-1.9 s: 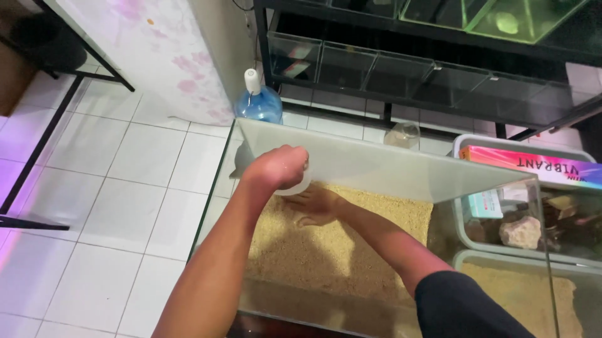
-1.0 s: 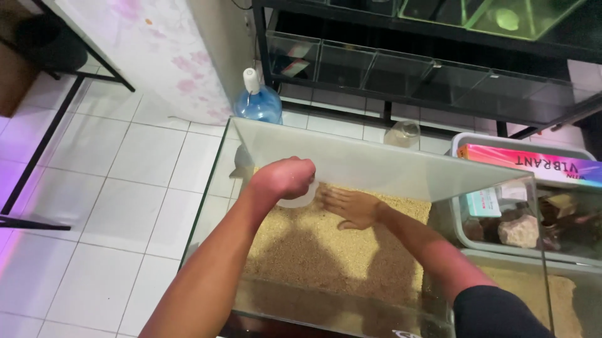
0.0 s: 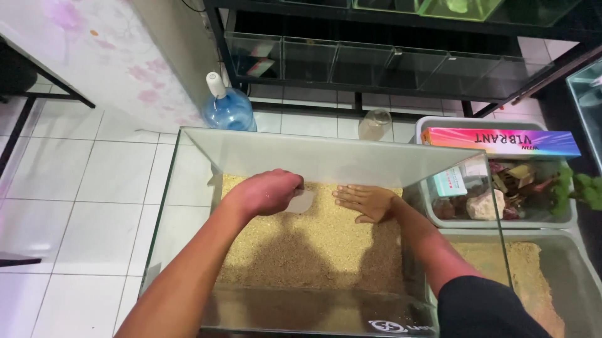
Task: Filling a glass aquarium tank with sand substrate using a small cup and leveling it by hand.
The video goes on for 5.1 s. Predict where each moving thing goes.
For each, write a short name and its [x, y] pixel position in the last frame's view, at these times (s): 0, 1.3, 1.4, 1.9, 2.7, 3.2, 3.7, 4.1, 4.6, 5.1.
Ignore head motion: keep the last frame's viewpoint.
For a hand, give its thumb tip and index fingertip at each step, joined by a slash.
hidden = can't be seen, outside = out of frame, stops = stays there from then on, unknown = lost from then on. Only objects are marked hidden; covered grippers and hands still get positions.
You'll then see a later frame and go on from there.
small translucent plastic cup: [297, 199] [278, 186] [281, 190] [298, 199] [410, 211] [422, 196] [425, 196] [423, 197] [420, 196] [411, 214]
left hand: [295, 192]/[289, 200] [269, 179]/[272, 184] [272, 183]/[276, 188] [289, 190]/[293, 196] [363, 216]/[379, 198] [376, 226]/[387, 201] [380, 234]/[398, 214] [380, 245]/[384, 229] [377, 290]/[398, 278] [360, 248]/[370, 241]
right hand: [353, 225]/[333, 201] [312, 227]/[292, 200] [333, 229]/[314, 202] [327, 221]/[324, 214] [418, 231]/[418, 218] [419, 217]/[427, 209] [423, 213]/[427, 207] [419, 216]/[427, 209] [420, 217]/[426, 213] [410, 218]/[413, 208]

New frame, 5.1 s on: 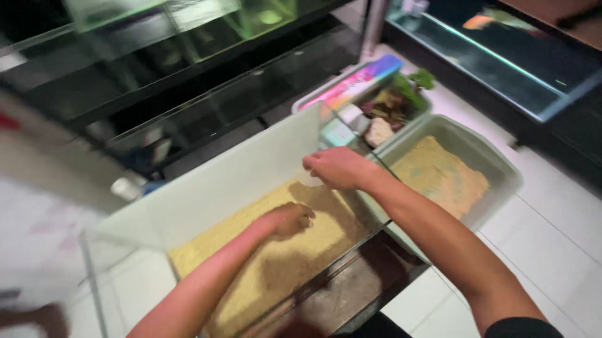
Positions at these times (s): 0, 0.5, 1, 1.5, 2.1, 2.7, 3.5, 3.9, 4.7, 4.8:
small translucent plastic cup: [313, 175] [300, 231] [318, 206] [441, 147] [446, 169] [397, 198] [388, 203] [392, 212] [431, 184] [439, 179]
left hand: [310, 227]/[315, 217] [279, 240]/[269, 219] [313, 224]/[308, 208] [428, 173]/[429, 165] [435, 184]/[434, 179] [394, 207]/[380, 205] [399, 220]/[382, 204] [404, 216]/[385, 199] [412, 186]/[411, 190] [424, 180]/[422, 184]
right hand: [314, 178]/[311, 170] [303, 219]/[306, 213] [330, 201]/[331, 195] [457, 159]/[456, 158] [467, 176]/[459, 173] [413, 208]/[405, 201] [397, 209]/[387, 207] [399, 218]/[398, 213] [449, 200]/[448, 195] [453, 194]/[453, 189]

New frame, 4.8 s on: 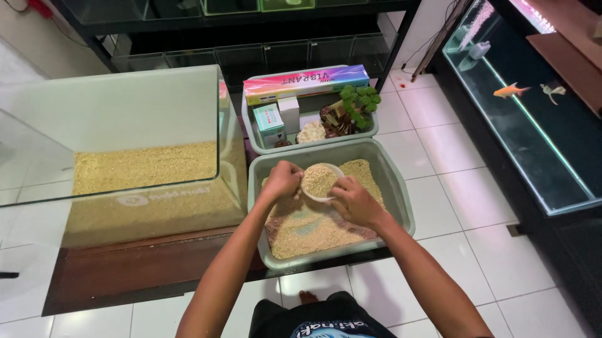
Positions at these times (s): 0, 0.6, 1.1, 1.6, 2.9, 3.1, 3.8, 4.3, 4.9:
small translucent plastic cup: [322, 182] [305, 129] [156, 122] [104, 139] [73, 156] [69, 157] [58, 155] [68, 143] [60, 139]
left hand: [305, 176]/[307, 181] [279, 122]/[280, 129] [125, 122]/[137, 128] [76, 144]/[86, 145] [66, 134]/[77, 123] [60, 135]/[72, 122] [53, 149]/[63, 138] [64, 143]/[68, 139] [55, 123]/[67, 120]
right hand: [329, 202]/[331, 197] [313, 155]/[320, 148] [172, 146]/[173, 136] [123, 153]/[126, 150] [80, 164]/[85, 156] [81, 168]/[77, 164] [54, 152]/[68, 152] [66, 147]/[82, 124] [76, 183]/[73, 168]

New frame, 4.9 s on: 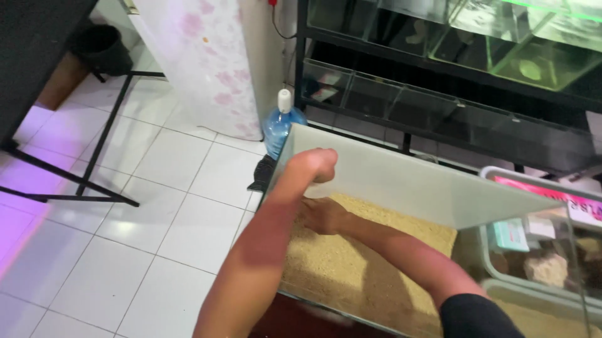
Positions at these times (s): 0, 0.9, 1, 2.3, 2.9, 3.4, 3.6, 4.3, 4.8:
small translucent plastic cup: [318, 186] [313, 186] [313, 186] [315, 180] [316, 181] [315, 181] [316, 181] [312, 182] [344, 198]
left hand: [327, 174]/[326, 166] [319, 170]/[319, 166] [319, 170]/[319, 165] [323, 163]/[324, 160] [320, 164]/[323, 162] [321, 164]/[323, 162] [322, 165]/[322, 162] [322, 167]/[322, 161] [357, 193]/[352, 193]
right hand: [301, 225]/[297, 204] [295, 234]/[294, 210] [292, 242]/[288, 214] [302, 245]/[297, 214] [300, 222]/[299, 199] [293, 258]/[281, 234] [298, 234]/[293, 209] [311, 218]/[306, 199] [393, 222]/[381, 213]

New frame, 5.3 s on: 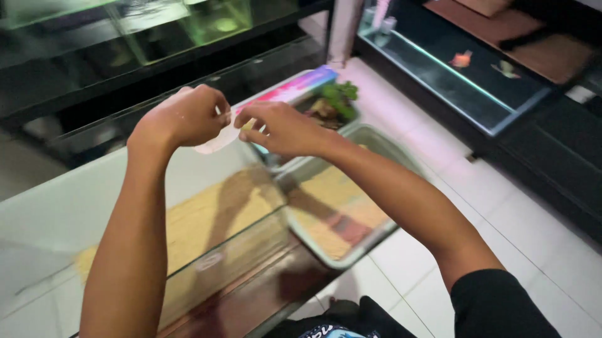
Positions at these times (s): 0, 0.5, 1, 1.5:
small translucent plastic cup: [219, 134] [365, 164] hidden hidden
left hand: [226, 121]/[226, 124] [375, 155]/[367, 154] [351, 159]/[361, 168] [343, 148]/[352, 158]
right hand: [243, 138]/[239, 128] [387, 157]/[384, 155] [371, 171]/[362, 163] [375, 169]/[367, 162]

